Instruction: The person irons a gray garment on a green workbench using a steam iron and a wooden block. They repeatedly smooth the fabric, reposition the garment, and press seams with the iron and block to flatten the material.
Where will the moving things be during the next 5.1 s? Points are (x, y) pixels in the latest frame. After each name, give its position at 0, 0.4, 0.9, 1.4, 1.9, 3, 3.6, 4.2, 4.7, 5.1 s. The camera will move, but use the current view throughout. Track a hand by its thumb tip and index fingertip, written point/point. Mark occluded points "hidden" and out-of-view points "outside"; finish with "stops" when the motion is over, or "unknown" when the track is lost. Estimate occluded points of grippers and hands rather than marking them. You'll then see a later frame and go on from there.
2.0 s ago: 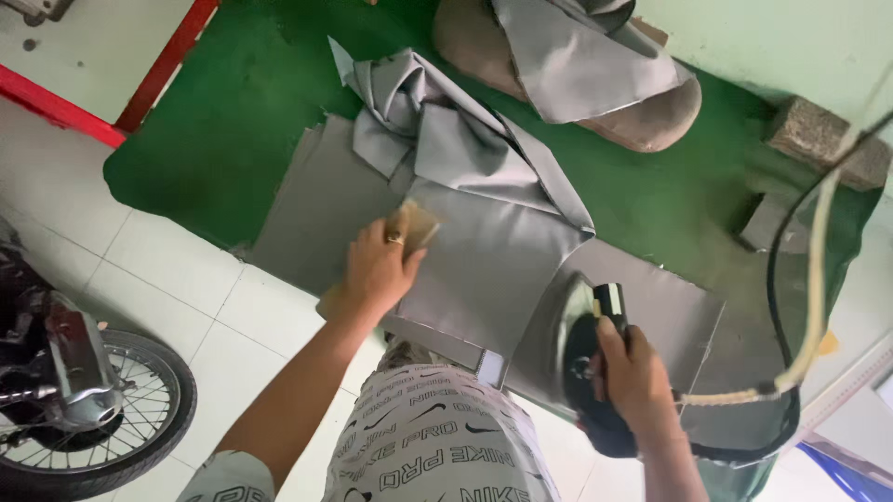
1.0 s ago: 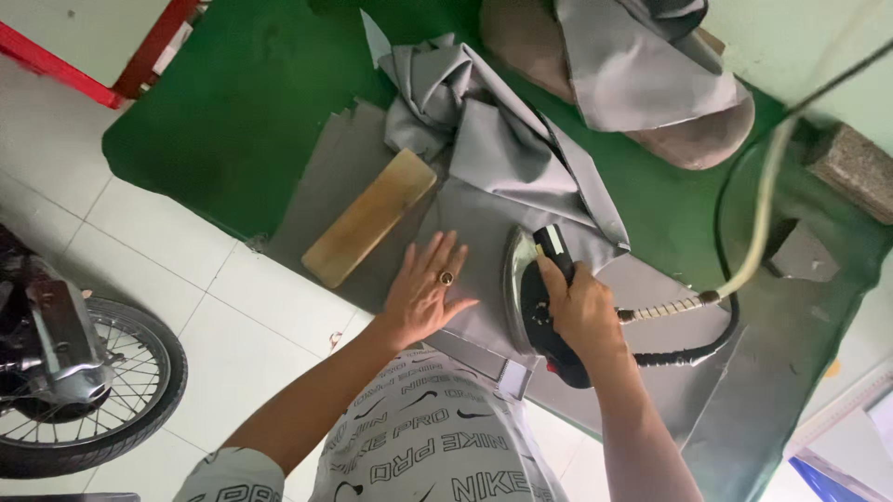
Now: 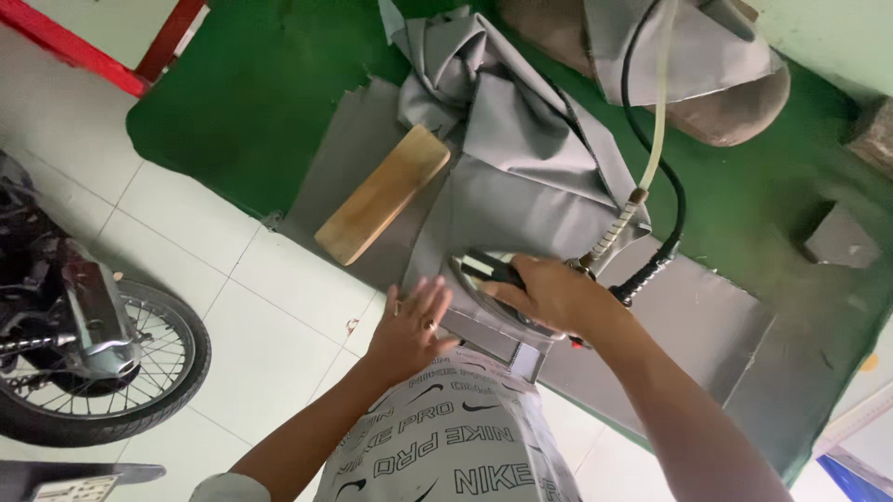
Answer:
black steam iron: (513, 297) (507, 302) (516, 322) (509, 322) (498, 248) (495, 241) (552, 289) (581, 298) stops
wooden pressing block: (382, 194) (382, 194) (382, 194) (382, 194) (382, 194) (382, 194) (382, 194) (384, 193) (465, 252) (451, 233)
left hand: (458, 341)/(450, 291) (438, 349)/(435, 309) (451, 339)/(443, 290) (461, 323)/(450, 276) (454, 316)/(442, 268) (454, 322)/(447, 273) (485, 298)/(479, 245) (411, 207)/(409, 162) (490, 249)/(495, 194) (477, 230)/(472, 178)
right hand: (485, 284)/(516, 289) (477, 314)/(507, 301) (485, 336)/(513, 319) (493, 286)/(518, 292) (494, 197)/(517, 220) (480, 186)/(516, 207) (548, 235)/(584, 260) (582, 244)/(619, 271) (582, 241)/(614, 267) (581, 240)/(613, 265)

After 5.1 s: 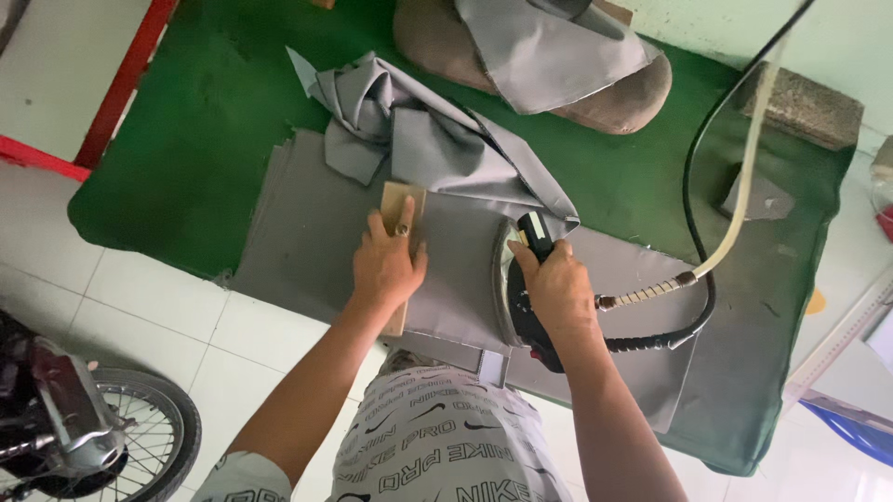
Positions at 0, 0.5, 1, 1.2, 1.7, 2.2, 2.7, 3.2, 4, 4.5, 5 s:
black steam iron: (529, 293) (536, 301) (550, 312) (565, 322) (602, 351) (592, 345) (537, 328) (558, 261) (523, 363) (538, 317) (545, 271)
wooden pressing block: (393, 258) (444, 288) (479, 308) (496, 301) (521, 324) (465, 294) (434, 291) stops
left hand: (420, 250)/(406, 203) (470, 272)/(460, 229) (508, 294)/(499, 249) (521, 287)/(511, 245) (544, 313)/(544, 264) (487, 288)/(487, 243) (460, 284)/(456, 239) (458, 284)/(453, 242) (573, 227)/(559, 229) (602, 217)/(595, 223) (515, 211)/(521, 202)
right hand: (514, 241)/(553, 258) (520, 254)/(558, 268) (538, 266)/(577, 278) (559, 271)/(590, 285) (604, 306)/(609, 348) (580, 302)/(595, 337) (521, 290)/(547, 310) (544, 220)/(574, 243) (537, 349)/(529, 306) (557, 250)/(565, 296) (553, 211)/(563, 252)

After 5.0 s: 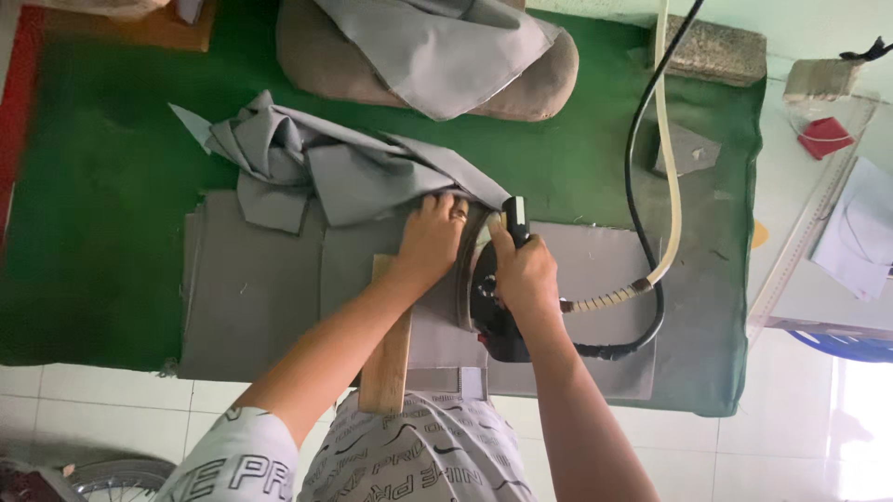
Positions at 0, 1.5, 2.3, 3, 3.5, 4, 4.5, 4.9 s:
black steam iron: (498, 282) (559, 295) (610, 315) (457, 353) (451, 267) (448, 329) (508, 303) (509, 287)
wooden pressing block: (386, 335) (486, 341) (489, 341) (383, 325) (347, 311) (348, 308) (349, 308) (431, 312)
left hand: (457, 222)/(461, 211) (507, 338)/(494, 289) (508, 336)/(494, 290) (407, 320)/(385, 271) (375, 310)/(354, 262) (375, 307)/(353, 259) (375, 306)/(351, 260) (458, 319)/(442, 263)
right hand: (489, 222)/(512, 256) (545, 246)/(570, 268) (604, 258)/(607, 302) (438, 317)/(461, 329) (442, 219)/(468, 241) (441, 288)/(462, 315) (509, 255)/(523, 286) (509, 240)/(526, 262)

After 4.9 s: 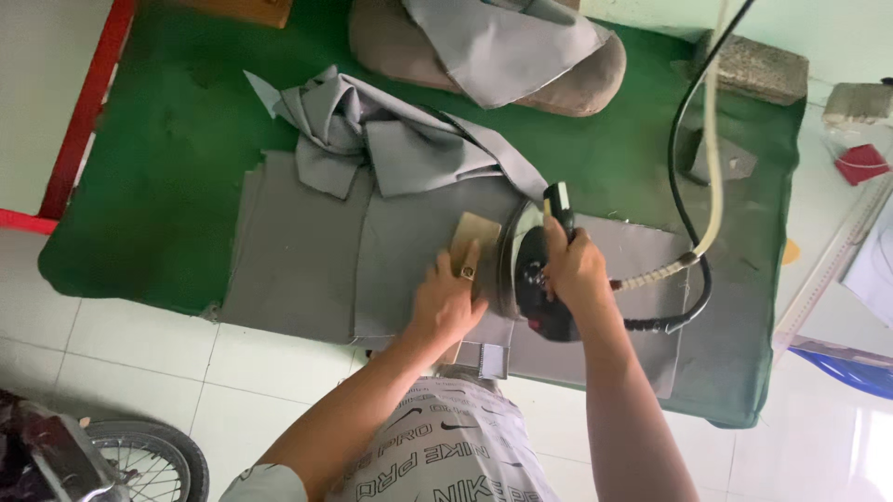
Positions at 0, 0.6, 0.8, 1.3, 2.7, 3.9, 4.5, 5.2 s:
black steam iron: (539, 268) (564, 351) (574, 357) (577, 354) (416, 255) (414, 322) (407, 251) (416, 223)
wooden pressing block: (459, 287) (492, 291) (511, 273) (483, 323) (291, 244) stops
left hand: (483, 298)/(474, 242) (517, 288)/(506, 243) (538, 273)/(526, 225) (506, 330)/(508, 282) (382, 280)/(370, 249) (380, 282)/(374, 251) (378, 280)/(369, 249) (390, 288)/(376, 253)
right hand: (544, 219)/(556, 247) (570, 308)/(575, 342) (581, 318)/(593, 357) (588, 310)/(584, 345) (386, 212)/(424, 226) (400, 277)/(428, 307) (369, 226)/(419, 230) (371, 192)/(423, 183)

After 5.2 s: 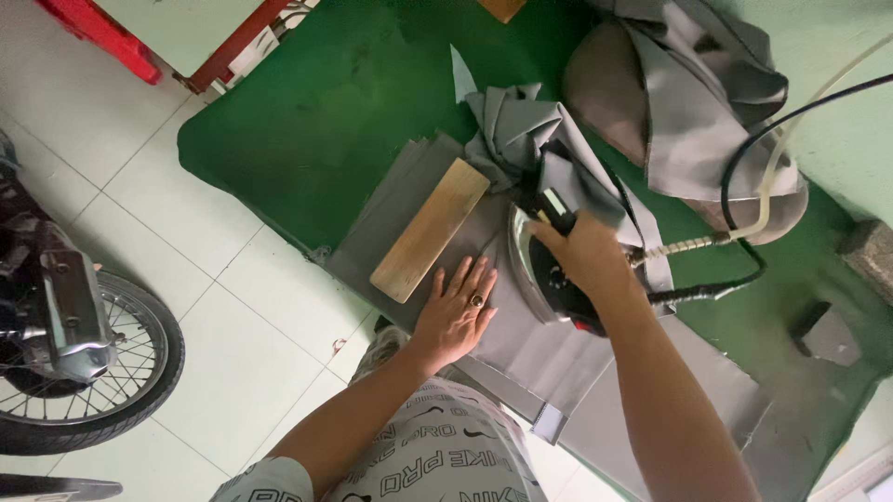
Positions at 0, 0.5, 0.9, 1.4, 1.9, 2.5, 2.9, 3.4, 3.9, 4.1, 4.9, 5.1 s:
black steam iron: (553, 268) (549, 284) (550, 260) (537, 309) (535, 263) (534, 261) (530, 296) (526, 323) (521, 347) (516, 351) (530, 298) (538, 282)
left hand: (492, 312)/(493, 272) (494, 313)/(492, 274) (495, 312)/(492, 273) (488, 311)/(483, 271) (487, 333)/(479, 288) (484, 373)/(494, 327) (468, 387)/(482, 353) (455, 373)/(462, 340) (455, 328)/(471, 302) (502, 263)/(527, 231) (502, 245)/(506, 212) (487, 325)/(480, 278)
right hand: (531, 222)/(572, 233) (534, 236)/(575, 245) (533, 213)/(578, 218) (537, 251)/(557, 280) (516, 208)/(552, 234) (519, 203)/(557, 222) (525, 236)/(554, 262) (520, 273)/(541, 302) (525, 286)/(531, 321) (527, 293)/(531, 325) (528, 246)/(550, 269) (534, 233)/(552, 256)

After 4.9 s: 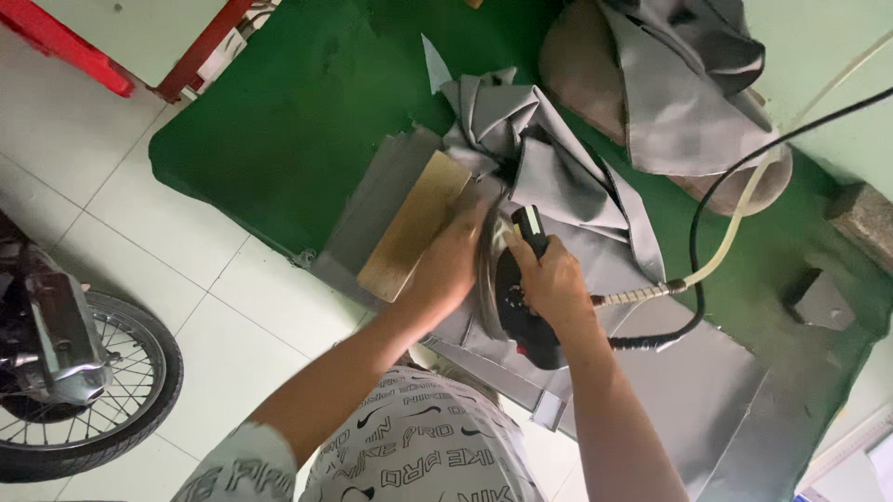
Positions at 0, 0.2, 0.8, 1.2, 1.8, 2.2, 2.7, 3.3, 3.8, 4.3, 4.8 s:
black steam iron: (520, 287) (526, 271) (524, 240) (531, 251) (545, 261) (548, 244) (550, 249) (546, 286) (538, 318) (526, 353) (542, 334)
left hand: (487, 236)/(489, 202) (478, 318)/(469, 270) (484, 344)/(472, 291) (486, 341)/(475, 289) (483, 342)/(472, 290) (483, 343)/(472, 291) (482, 342)/(481, 298) (481, 343)/(482, 299) (482, 341)/(479, 299) (472, 335)/(477, 299) (508, 318)/(499, 272)
right hand: (515, 235)/(539, 257) (519, 221)/(539, 243) (500, 190)/(529, 212) (509, 198)/(533, 223) (517, 215)/(555, 235) (516, 203)/(554, 207) (518, 208)/(558, 214) (538, 232)/(561, 252) (547, 262)/(564, 291) (526, 286)/(545, 320) (552, 266)/(568, 297)

